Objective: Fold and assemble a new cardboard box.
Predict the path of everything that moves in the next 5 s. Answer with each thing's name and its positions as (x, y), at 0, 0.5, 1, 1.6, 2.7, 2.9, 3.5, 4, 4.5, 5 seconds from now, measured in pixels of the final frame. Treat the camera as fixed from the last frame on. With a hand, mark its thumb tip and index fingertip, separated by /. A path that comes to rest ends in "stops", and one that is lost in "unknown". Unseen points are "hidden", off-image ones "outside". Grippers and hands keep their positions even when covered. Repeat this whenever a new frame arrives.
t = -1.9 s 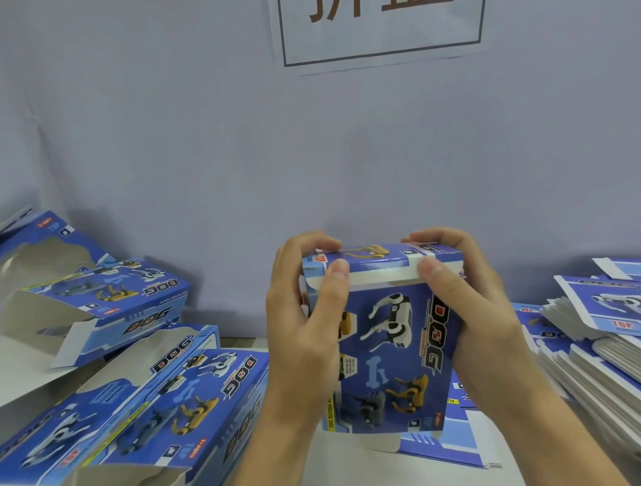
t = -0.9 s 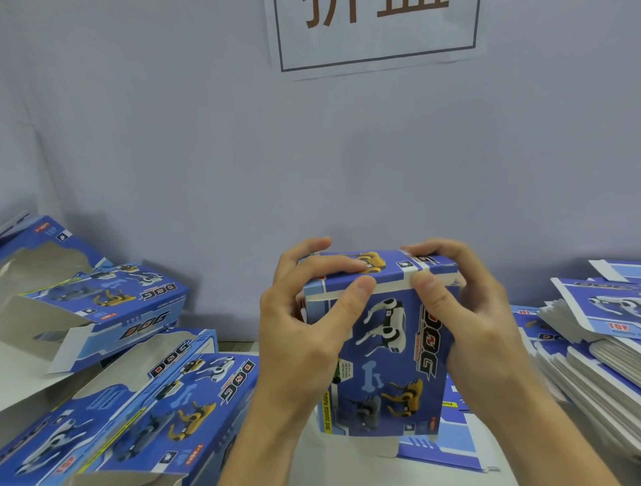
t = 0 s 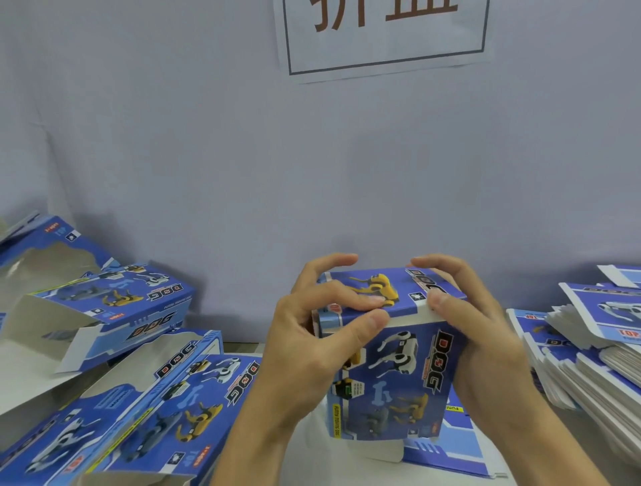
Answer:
blue robot dog cardboard box: (391, 353) (391, 348) (373, 346) (377, 345) (372, 348) (373, 349) (359, 330) (317, 262) (375, 351) (368, 388)
left hand: (381, 311)/(383, 308) (356, 282)/(361, 269) (349, 271)/(338, 265) (385, 290)/(373, 278) (379, 318)/(373, 294) (381, 318)/(378, 297) (361, 284)/(349, 259) (225, 264)/(244, 266) (306, 264)/(275, 233) (338, 302)/(327, 295)
right hand: (427, 294)/(412, 267) (422, 290)/(417, 261) (409, 271)/(404, 255) (398, 294)/(396, 275) (376, 326)/(378, 297) (396, 323)/(386, 308) (391, 293)/(399, 266) (340, 296)/(337, 311) (392, 354)/(427, 264) (407, 312)/(392, 288)

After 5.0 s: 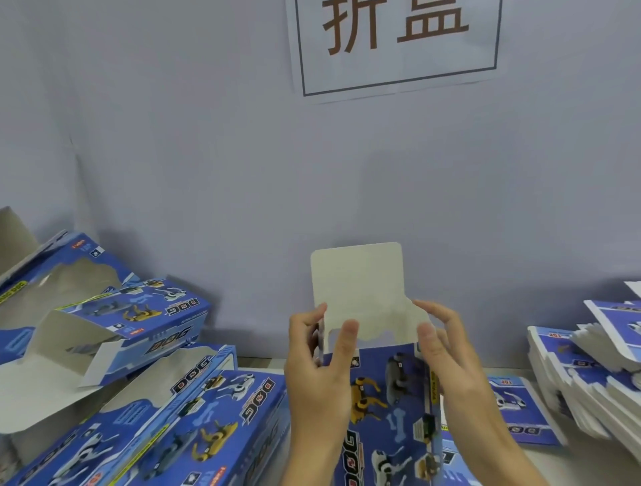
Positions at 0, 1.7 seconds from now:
left hand: (354, 320)/(342, 312) (329, 340)/(336, 315)
right hand: (424, 332)/(408, 306) (441, 313)/(417, 306)

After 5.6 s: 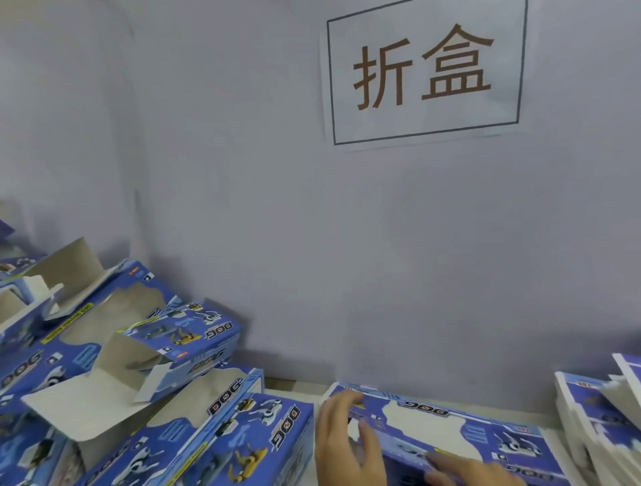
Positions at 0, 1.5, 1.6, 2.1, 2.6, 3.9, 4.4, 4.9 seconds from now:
blue robot dog cardboard box: hidden (432, 368) (433, 369) (428, 375) (427, 399) hidden hidden hidden

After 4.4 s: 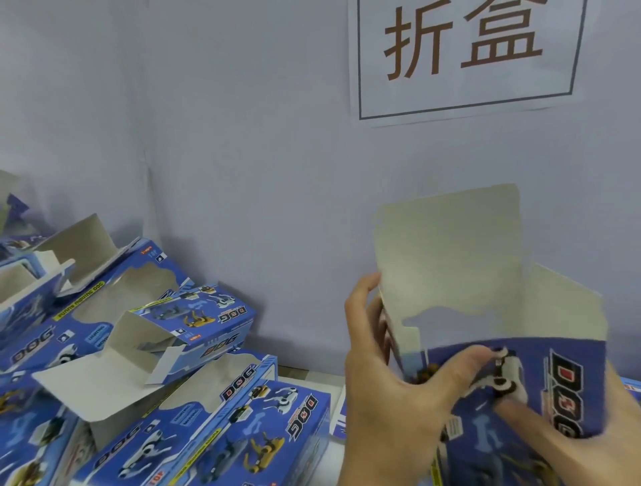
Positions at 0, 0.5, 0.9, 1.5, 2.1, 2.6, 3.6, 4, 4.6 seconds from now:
blue robot dog cardboard box: hidden hidden (510, 386) (474, 427) (490, 460) (478, 464) hidden hidden outside

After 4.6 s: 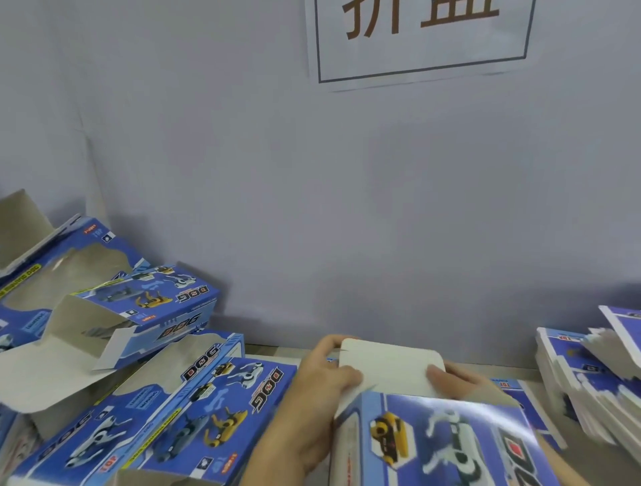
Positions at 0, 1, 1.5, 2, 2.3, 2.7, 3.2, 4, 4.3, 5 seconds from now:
blue robot dog cardboard box: (441, 441) (452, 435) (517, 344) (423, 364) (419, 372) (411, 373) (413, 358) (415, 363) (423, 364) (435, 361)
left hand: (355, 379)/(361, 353) (330, 340)/(325, 325) (335, 301)/(339, 291) (401, 294)/(366, 240) (392, 274)/(376, 284) (357, 288)/(321, 218) (370, 291)/(357, 277) (385, 289)/(398, 283) (409, 294)/(423, 299) (436, 335)/(415, 309)
right hand: (429, 373)/(417, 376) (423, 358)/(410, 356) (557, 264)/(567, 238) (460, 308)/(458, 249) (476, 275)/(448, 286) (465, 296)/(471, 234) (485, 279)/(430, 273) (441, 307)/(434, 303) (462, 311)/(457, 295) (490, 323)/(470, 307)

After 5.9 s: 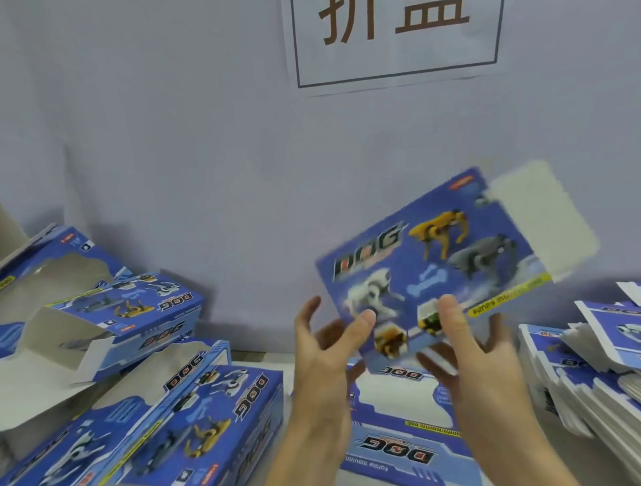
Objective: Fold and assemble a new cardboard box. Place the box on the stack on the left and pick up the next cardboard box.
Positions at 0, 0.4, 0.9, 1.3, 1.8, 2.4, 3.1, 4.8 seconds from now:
blue robot dog cardboard box: (436, 269) (375, 400) (384, 416) (387, 427) (387, 416) (431, 385) (424, 431) hidden
left hand: (377, 313)/(332, 287) (348, 315)/(326, 282) (341, 301)/(367, 331) (346, 329)/(329, 288) (314, 318)/(331, 338) (325, 314)/(340, 307) (377, 364)/(379, 350) unknown
right hand: (444, 305)/(463, 275) (386, 381)/(417, 296) (433, 319)/(391, 319) (422, 337)/(419, 300) (453, 336)/(420, 324) (463, 314)/(447, 340) (424, 362)/(415, 349) unknown

